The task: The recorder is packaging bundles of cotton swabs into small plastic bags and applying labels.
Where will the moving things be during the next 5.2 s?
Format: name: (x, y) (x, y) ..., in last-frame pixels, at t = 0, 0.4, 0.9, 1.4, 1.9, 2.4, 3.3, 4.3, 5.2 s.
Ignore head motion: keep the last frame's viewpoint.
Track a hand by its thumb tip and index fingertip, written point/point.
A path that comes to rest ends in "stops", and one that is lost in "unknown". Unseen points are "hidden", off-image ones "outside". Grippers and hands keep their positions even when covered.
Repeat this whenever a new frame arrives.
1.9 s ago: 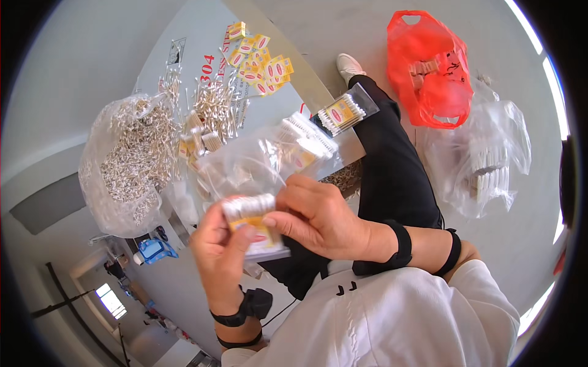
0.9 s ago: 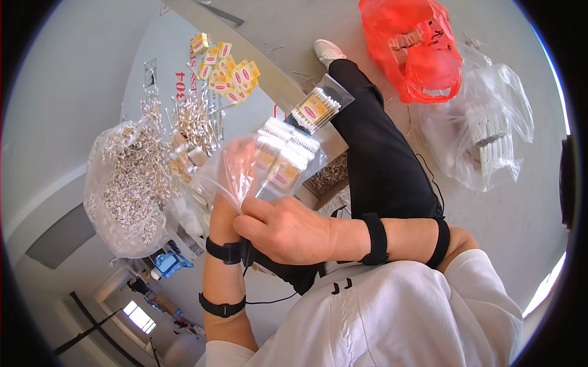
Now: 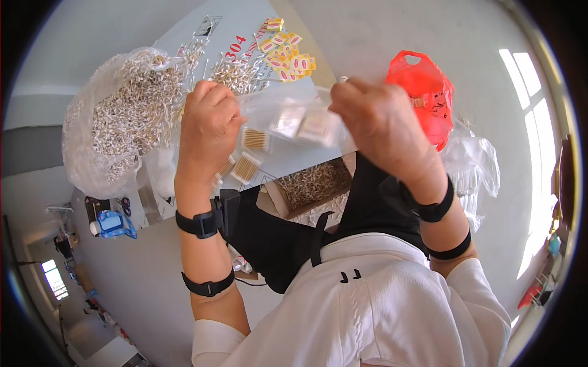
large clear zip bag of swab packs: (292, 119) (299, 133) (314, 147) (313, 103) (302, 103) (311, 125) (314, 125) stops
left hand: (240, 116)/(233, 117) (270, 151)/(242, 97) (291, 184)/(281, 124) (303, 124)/(300, 102) (298, 126)/(287, 107) (315, 149)/(294, 107) (303, 147)/(298, 125) (315, 145)/(286, 119) (314, 146)/(280, 120)
right hand: (340, 108)/(349, 105) (346, 100)/(342, 74) (332, 149)/(322, 102) (324, 126)/(318, 95) (317, 120)/(312, 104) (321, 151)/(304, 111) (324, 145)/(309, 123) (312, 123)/(317, 122) (314, 118)/(307, 107)

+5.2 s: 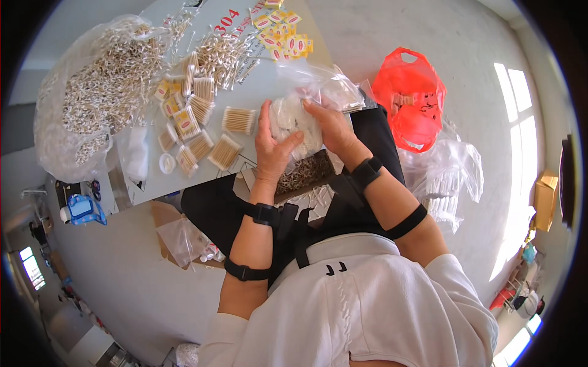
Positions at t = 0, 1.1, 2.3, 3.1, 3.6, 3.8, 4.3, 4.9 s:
large clear zip bag of swab packs: (308, 110) (308, 111) (314, 111) (300, 110) (288, 101) (281, 121) (273, 117) (303, 115)
left hand: (302, 134)/(267, 103) (305, 145)/(262, 119) (289, 101)/(291, 93) (284, 116)/(264, 92) (272, 140)/(248, 113) (230, 133)/(211, 109) (286, 143)/(294, 138) (291, 131)/(299, 111)
right hand: (306, 104)/(299, 92) (305, 130)/(305, 105) (315, 125)/(316, 113) (299, 110)/(303, 113) (315, 111)/(323, 101) (333, 130)/(338, 111) (319, 117)/(326, 110) (257, 148)/(275, 134)

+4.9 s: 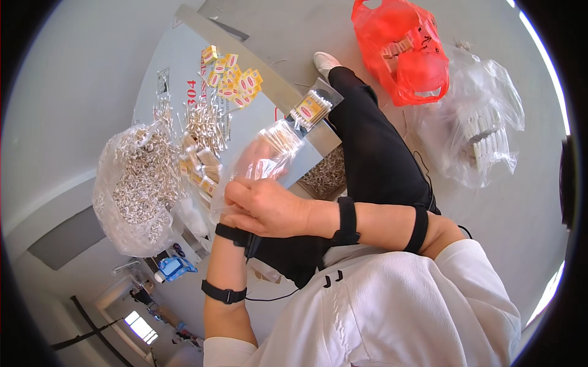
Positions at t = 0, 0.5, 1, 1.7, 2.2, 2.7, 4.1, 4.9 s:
large clear zip bag of swab packs: (266, 161) (252, 162) (254, 157) (254, 154) (251, 155) (245, 157) (256, 168) (265, 162)
left hand: (271, 171)/(269, 151) (266, 175)/(247, 155) (267, 164)/(245, 144) (270, 158)/(260, 147) (269, 160)/(258, 118) (268, 144)/(246, 119) (266, 153)/(263, 142) (270, 145)/(262, 132)
right hand: (234, 215)/(239, 200) (272, 191)/(276, 200) (259, 183)/(257, 188) (257, 195)/(256, 197) (255, 195)/(254, 197) (253, 193)/(254, 196) (272, 156)/(257, 124) (288, 135)/(266, 119)

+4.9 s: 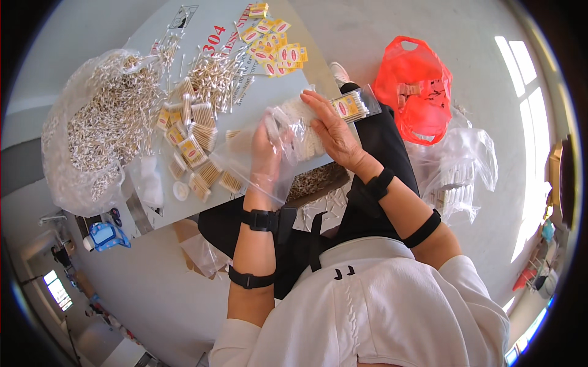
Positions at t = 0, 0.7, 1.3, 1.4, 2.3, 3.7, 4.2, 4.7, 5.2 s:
left hand: (288, 126)/(279, 111) (293, 136)/(275, 116) (288, 136)/(282, 126) (288, 138)/(284, 135) (288, 127)/(280, 117) (287, 147)/(282, 119) (277, 143)/(278, 149) (277, 123)/(280, 127) (280, 129)/(274, 118)
right hand: (316, 123)/(303, 98) (290, 107)/(287, 101) (284, 110)/(297, 98) (284, 108)/(297, 99) (322, 111)/(320, 100) (303, 141)/(325, 92) (303, 143)/(321, 90) (302, 144)/(318, 94) (313, 123)/(312, 105)

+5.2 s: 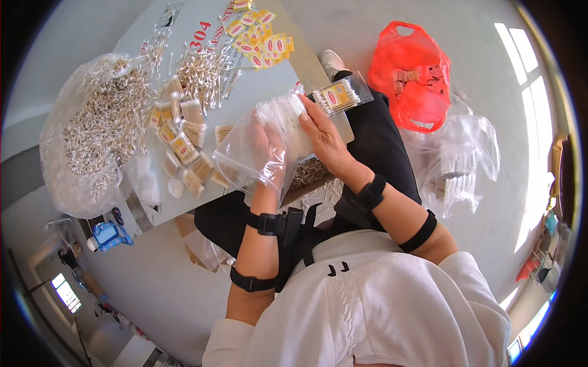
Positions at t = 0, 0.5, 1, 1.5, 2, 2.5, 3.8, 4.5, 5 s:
large clear zip bag of swab packs: (268, 142) (267, 143) (277, 134) (279, 135) (236, 150) (247, 131) (256, 146) (268, 140) (248, 141)
left hand: (268, 123)/(262, 112) (277, 126)/(274, 112) (275, 128)/(276, 113) (266, 126)/(262, 111) (272, 141)/(267, 127) (281, 139)/(279, 137) (266, 166)/(264, 155) (261, 194)/(254, 180) (212, 163)/(212, 161)
right hand: (300, 115)/(299, 96) (300, 108)/(298, 85) (245, 197)/(250, 180) (237, 181)/(237, 171) (258, 156)/(263, 156) (274, 127)/(281, 113) (264, 109)/(270, 97) (259, 77)/(249, 71) (293, 66)/(291, 63)

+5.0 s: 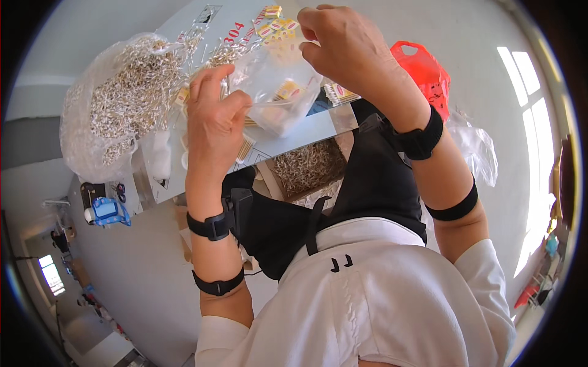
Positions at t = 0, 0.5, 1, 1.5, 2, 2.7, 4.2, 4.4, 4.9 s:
large clear zip bag of swab packs: (276, 90) (292, 91) (277, 97) (281, 96) (294, 79) (276, 126) (270, 93) stops
small yellow-labelled cotton swab pack: (206, 157) (206, 157) (206, 157) (206, 157) hidden hidden (233, 141) (212, 168) (311, 185)
left hand: (241, 107)/(243, 103) (251, 118)/(249, 114) (242, 116)/(237, 114) (242, 134)/(239, 131) (277, 118)/(293, 104) (301, 118)/(290, 122) (234, 149)/(225, 145) (210, 152)/(204, 154) (237, 136)/(241, 123)
right hand: (315, 41)/(314, 39) (290, 107)/(290, 110) (276, 98)/(274, 99) (319, 52)/(317, 41) (320, 108)/(305, 79) (280, 188)/(280, 181) (307, 150)/(311, 128) (315, 160)/(316, 138) (330, 169)/(312, 144)

